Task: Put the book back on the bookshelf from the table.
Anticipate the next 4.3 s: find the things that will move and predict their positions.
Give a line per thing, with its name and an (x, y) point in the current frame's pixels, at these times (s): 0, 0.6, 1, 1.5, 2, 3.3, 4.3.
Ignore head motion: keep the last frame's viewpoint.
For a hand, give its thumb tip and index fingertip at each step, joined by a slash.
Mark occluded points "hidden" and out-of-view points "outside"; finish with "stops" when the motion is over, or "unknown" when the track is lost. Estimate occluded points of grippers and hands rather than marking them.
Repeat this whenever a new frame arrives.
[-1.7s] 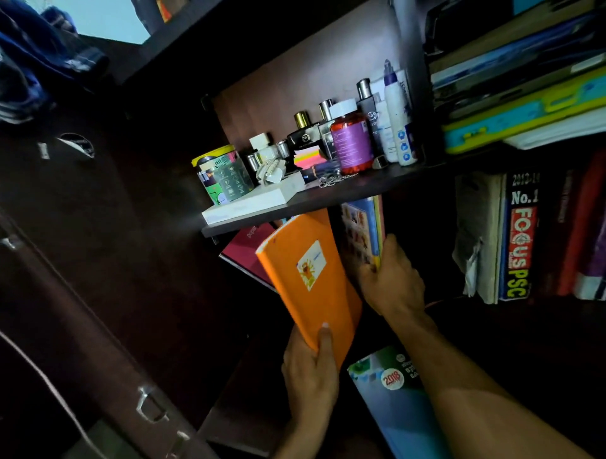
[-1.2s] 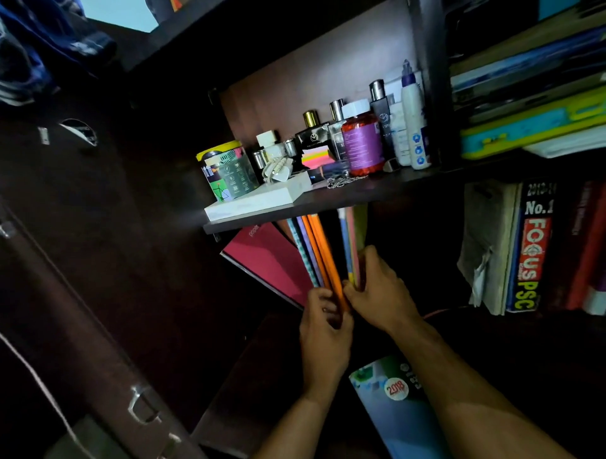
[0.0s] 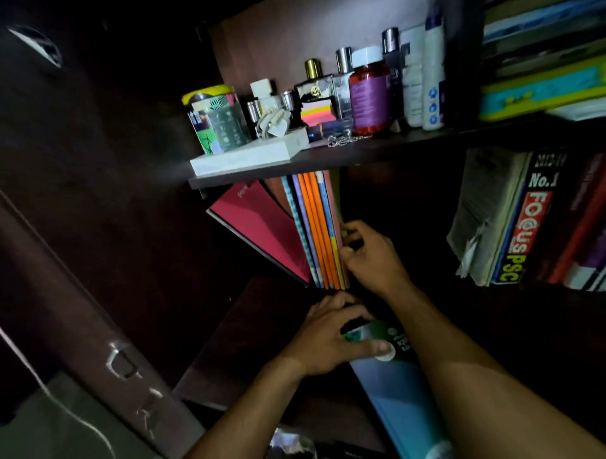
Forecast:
blue-green 2018 diary: (400, 396) (413, 386) (438, 331) outside outside (555, 213) (539, 202)
Focus PSC book: (523, 222) (523, 222) (523, 222) (525, 215) (514, 220) (492, 220) (503, 218)
left hand: (384, 347)/(375, 324) (368, 317)/(363, 312) (402, 269)/(396, 259) (514, 245)/(508, 207) (517, 251)/(454, 191) (505, 244)/(453, 201) (479, 214)/(471, 197)
right hand: (344, 248)/(339, 231) (447, 367)/(469, 355) (462, 358)/(497, 303) outside outside (518, 276)/(551, 279) (494, 297)/(510, 240)

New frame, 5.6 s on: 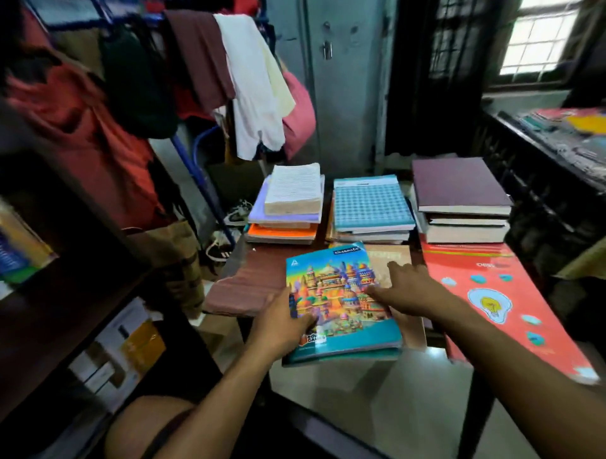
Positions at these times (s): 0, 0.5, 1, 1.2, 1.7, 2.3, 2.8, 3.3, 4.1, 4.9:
colourful castle-cover notebook: (339, 301) (367, 289) (322, 301) (296, 306) outside outside outside outside outside hidden
teal notebook: (350, 357) (381, 347) (351, 349) (329, 360) outside outside outside stops
tan Hindi book: (398, 265) hidden hidden hidden hidden outside outside stops
left hand: (314, 314)/(306, 295) (344, 303)/(327, 279) (309, 301)/(291, 301) (280, 307)/(267, 300) outside outside outside outside outside outside
right hand: (365, 287)/(386, 271) (383, 275)/(392, 263) (343, 283)/(351, 271) (312, 295)/(316, 289) outside outside outside outside outside outside

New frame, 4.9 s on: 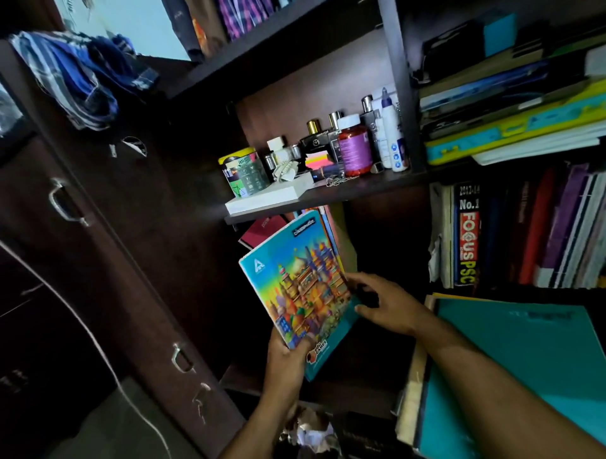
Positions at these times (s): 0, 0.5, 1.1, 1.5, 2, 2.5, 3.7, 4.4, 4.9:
colourful castle-cover notebook: (303, 292) (300, 290) (304, 287) (310, 286) (314, 285) (331, 274) (337, 253) (342, 251) (342, 251)
olive book with pink spine: (341, 238) (343, 244) (341, 239) (349, 237) (355, 234) (374, 227) (349, 238) (351, 247) (353, 251)
left hand: (312, 332)/(303, 313) (311, 326)/(303, 314) (317, 324)/(309, 309) (321, 321)/(317, 307) (325, 319)/(319, 304) (337, 312)/(327, 294) (352, 290)/(340, 272) (398, 316)/(385, 310) (414, 341)/(404, 311)
right hand: (355, 309)/(345, 274) (342, 286)/(348, 263) (349, 270)/(346, 258) (351, 267)/(360, 254) (352, 257)/(365, 260) (367, 253)/(381, 222) (351, 272)/(356, 234) (346, 273)/(352, 250) (404, 294)/(433, 271)

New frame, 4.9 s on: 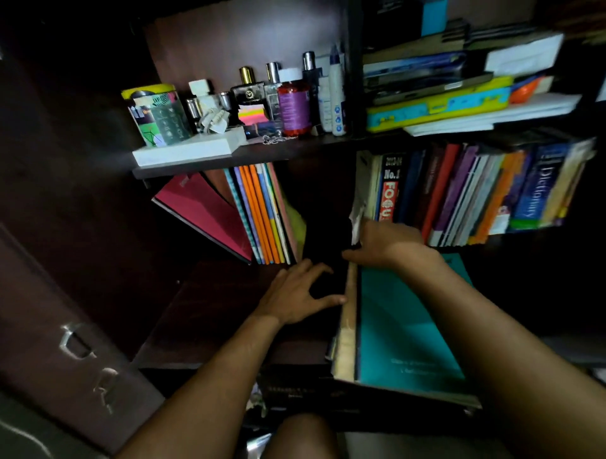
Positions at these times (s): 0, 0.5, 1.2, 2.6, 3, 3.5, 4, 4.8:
teal notebook: (412, 326) (414, 316) (164, 255) (201, 216) stops
tan Hindi book: (347, 331) (347, 331) (347, 331) (347, 331) (347, 331) (413, 317) (412, 319) (325, 206)
left hand: (342, 295)/(332, 271) (328, 277)/(320, 272) (138, 264)/(131, 235) (195, 221)/(186, 219) (226, 247)/(210, 240) (323, 289)/(323, 288) (331, 297)/(334, 292) (313, 278)/(309, 256)
right hand: (338, 254)/(360, 233) (338, 312)/(350, 288) (169, 320)/(172, 263) (225, 290)/(230, 270) (229, 289)/(233, 274) (318, 307)/(347, 281) (338, 330)/(356, 297) (333, 234)/(334, 217)

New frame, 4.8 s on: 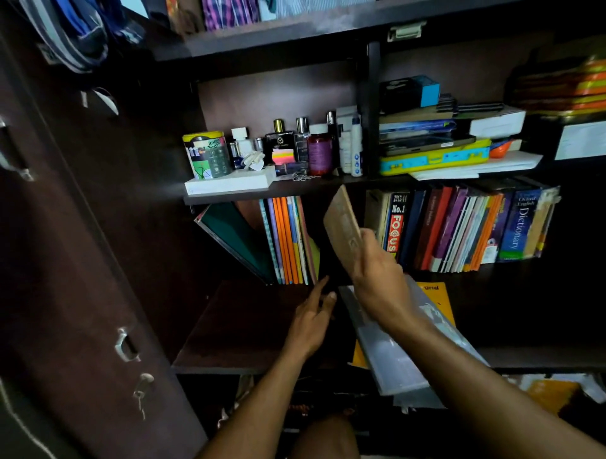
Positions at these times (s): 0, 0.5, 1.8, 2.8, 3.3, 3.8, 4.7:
tan Hindi book: (345, 232) (309, 248) (403, 310) (350, 244) (326, 235) (325, 224) (306, 237)
grey First Flight book: (407, 341) (407, 341) (463, 354) (344, 245) (321, 234) (319, 223) (303, 236)
left hand: (334, 292)/(329, 274) (330, 288)/(321, 267) (333, 314)/(326, 276) (315, 285)/(305, 259) (313, 295)/(311, 262) (316, 297)/(311, 260) (316, 295)/(314, 274)
right hand: (356, 253)/(356, 240) (316, 286)/(314, 257) (356, 305)/(359, 291) (351, 286)/(358, 243) (338, 282)/(341, 236) (326, 251)/(336, 220) (307, 276)/(309, 257)

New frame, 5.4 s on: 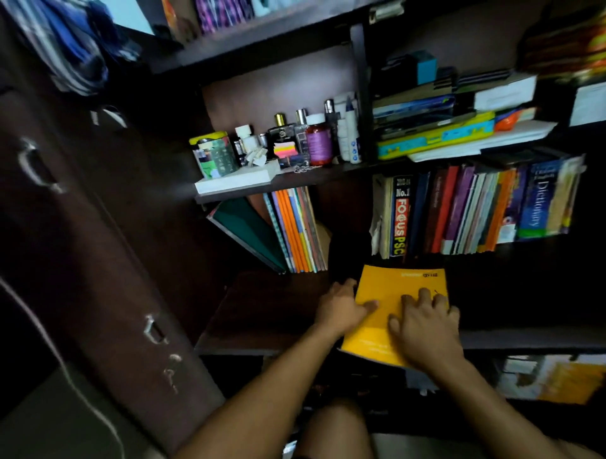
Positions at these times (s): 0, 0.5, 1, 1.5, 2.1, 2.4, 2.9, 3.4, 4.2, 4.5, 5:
teal notebook: (248, 232) (248, 232) hidden hidden (234, 231) (242, 224) (253, 220) (258, 216) (258, 221) hidden hidden
yellow papergrid notebook: (396, 312) (217, 266) (215, 237) (234, 230) (245, 218) (246, 216) (252, 216) (258, 211) (247, 223) hidden hidden
crimson notebook: hidden hidden hidden (215, 212) (220, 217) (236, 221) (247, 219) (252, 213) (223, 226) (238, 235) hidden
left hand: (376, 299)/(354, 281) (222, 277)/(198, 273) (239, 267)/(211, 263) (260, 251)/(224, 248) (266, 242)/(239, 238) (267, 243)/(254, 238) (265, 229)/(255, 233) (268, 228)/(247, 214) (275, 244)/(251, 238) (449, 277)/(448, 257) unknown
right hand: (390, 315)/(404, 305) (272, 320)/(278, 293) (269, 300)/(268, 272) (273, 281)/(270, 259) (276, 274)/(271, 265) (267, 280)/(265, 271) (268, 281)/(267, 276) (271, 271)/(272, 274) (312, 269)/(312, 262) (457, 283)/(456, 276) unknown

